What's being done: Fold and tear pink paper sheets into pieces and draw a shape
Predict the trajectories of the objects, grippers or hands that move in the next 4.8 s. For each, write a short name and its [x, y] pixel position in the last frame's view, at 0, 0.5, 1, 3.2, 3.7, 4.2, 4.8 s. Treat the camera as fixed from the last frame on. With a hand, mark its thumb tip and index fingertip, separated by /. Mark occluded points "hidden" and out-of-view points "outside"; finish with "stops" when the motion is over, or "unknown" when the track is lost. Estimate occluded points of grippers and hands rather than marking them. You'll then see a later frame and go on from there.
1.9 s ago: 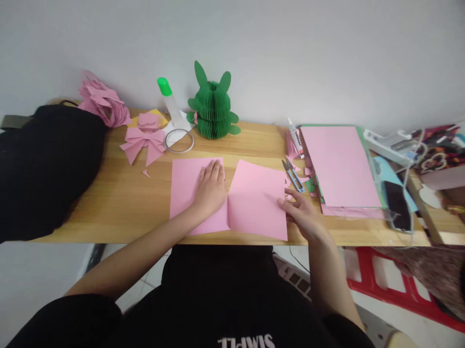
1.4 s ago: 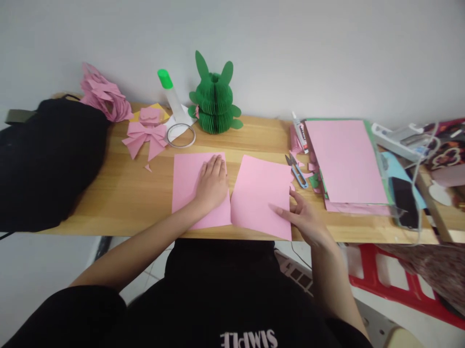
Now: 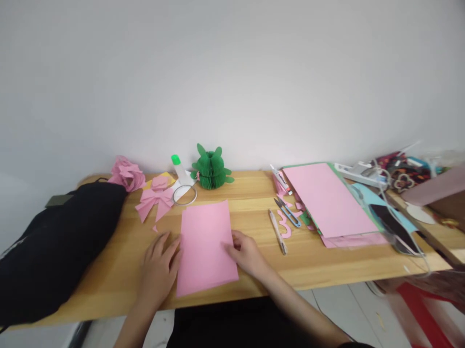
large pink paper sheet: [327, 199] [327, 199] [329, 195] [206, 242] [195, 205] [227, 245] [229, 172]
pink paper half sheet: [208, 246] [220, 241] stops
left hand: [178, 250]/[180, 238] [188, 244]/[189, 232] [190, 242]/[191, 232] unknown
right hand: [225, 245]/[220, 238] [285, 210]/[287, 205] [315, 208]/[311, 210] [259, 227]/[252, 223] [258, 205]/[256, 203] [248, 201]/[244, 204] [262, 156]/[248, 150]

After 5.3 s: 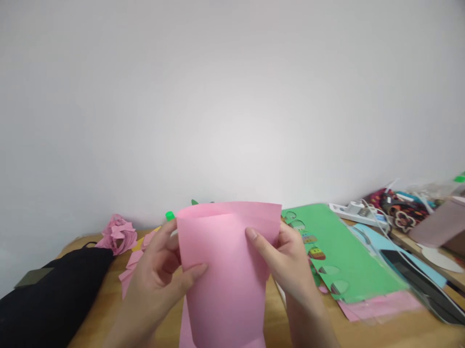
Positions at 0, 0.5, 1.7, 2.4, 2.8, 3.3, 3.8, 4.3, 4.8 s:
large pink paper sheet: [227, 271] [223, 266] [226, 264] [231, 273] [226, 263] [227, 258] outside outside outside
left hand: [205, 258]/[189, 216] [205, 249]/[192, 227] [204, 251]/[195, 226] [185, 226]/[184, 226] [182, 227]/[176, 225] [202, 249]/[193, 240] [231, 291]/[225, 264] outside [248, 346]/[245, 315]
right hand: [248, 229]/[244, 226] [267, 219]/[264, 219] [271, 220]/[266, 221] [264, 219]/[259, 221] [263, 223]/[260, 222] [283, 236]/[277, 236] outside outside outside

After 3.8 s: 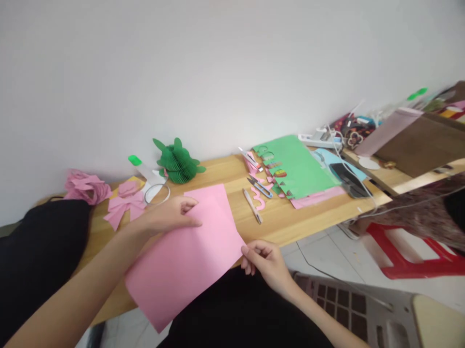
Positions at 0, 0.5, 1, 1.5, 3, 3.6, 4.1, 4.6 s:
large pink paper sheet: [185, 261] [203, 253] [208, 250] [209, 251] [209, 252] [213, 250] [211, 248] [209, 250]
left hand: [202, 202]/[196, 186] [244, 253]/[243, 237] [225, 235]/[223, 221] [225, 236]/[223, 222] [230, 237]/[236, 217] [196, 248]/[192, 229] [182, 254]/[178, 234] [196, 220]/[200, 223]
right hand: [241, 245]/[242, 261] [250, 259]/[250, 273] [250, 259]/[250, 273] [249, 242]/[249, 255] [241, 224]/[235, 213] [242, 222]/[236, 212] [233, 218]/[230, 214] [209, 221]/[205, 223]

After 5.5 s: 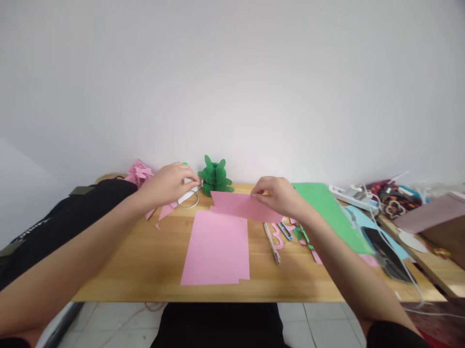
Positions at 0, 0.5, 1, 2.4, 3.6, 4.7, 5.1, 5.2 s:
large pink paper sheet: [243, 206] [209, 208] [240, 192] [232, 225] [226, 242] stops
right hand: [256, 194]/[251, 200] [282, 191]/[279, 197] [265, 184]/[265, 192] unknown

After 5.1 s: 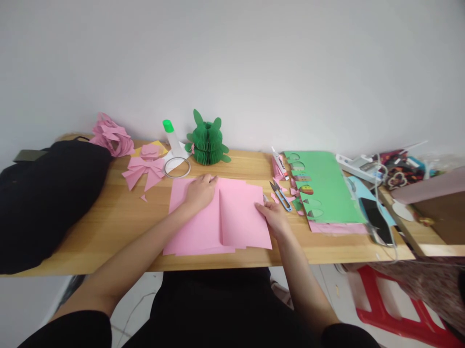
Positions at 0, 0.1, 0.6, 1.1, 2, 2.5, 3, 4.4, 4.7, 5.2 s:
large pink paper sheet: [220, 217] [220, 216] [221, 216] [221, 214] [222, 215] [223, 216] [224, 216] [221, 218] [190, 216] [206, 220]
left hand: [210, 185]/[216, 178] [210, 185]/[216, 178] [210, 185]/[216, 178] [210, 185]/[216, 178] [210, 186]/[214, 178] [216, 191]/[215, 179] [215, 197]/[213, 188] unknown
right hand: [252, 203]/[256, 210] [252, 204]/[256, 210] [254, 207]/[257, 208] [257, 215]/[261, 210] [260, 222]/[268, 213] [259, 227]/[265, 216] [263, 228]/[270, 219] [240, 230]/[240, 219] [205, 221]/[210, 211] [249, 194]/[249, 192]

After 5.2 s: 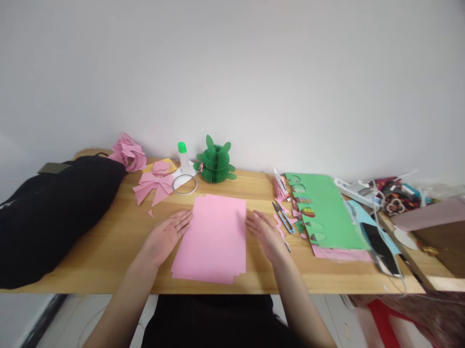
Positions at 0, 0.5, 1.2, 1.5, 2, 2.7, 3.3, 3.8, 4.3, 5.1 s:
large pink paper sheet: [211, 239] [208, 243] [211, 243] [221, 205] [233, 193] [233, 184] [242, 176] [234, 188] [233, 196] [233, 223]
left hand: [178, 217]/[188, 211] [181, 219]/[189, 212] [196, 222]/[190, 207] [210, 200]/[211, 193] [225, 197]/[224, 188] [225, 197]/[223, 196] [231, 188]/[227, 182] [232, 187]/[226, 181] [227, 205]/[226, 196] [214, 214]/[209, 213]
right hand: [253, 214]/[253, 212] [244, 212]/[239, 215] [223, 231]/[221, 223] [241, 204]/[237, 199] [244, 194]/[238, 185] [237, 194]/[235, 195] [241, 190]/[237, 190] [237, 201]/[235, 200] [247, 203]/[245, 202] [247, 213]/[249, 218]

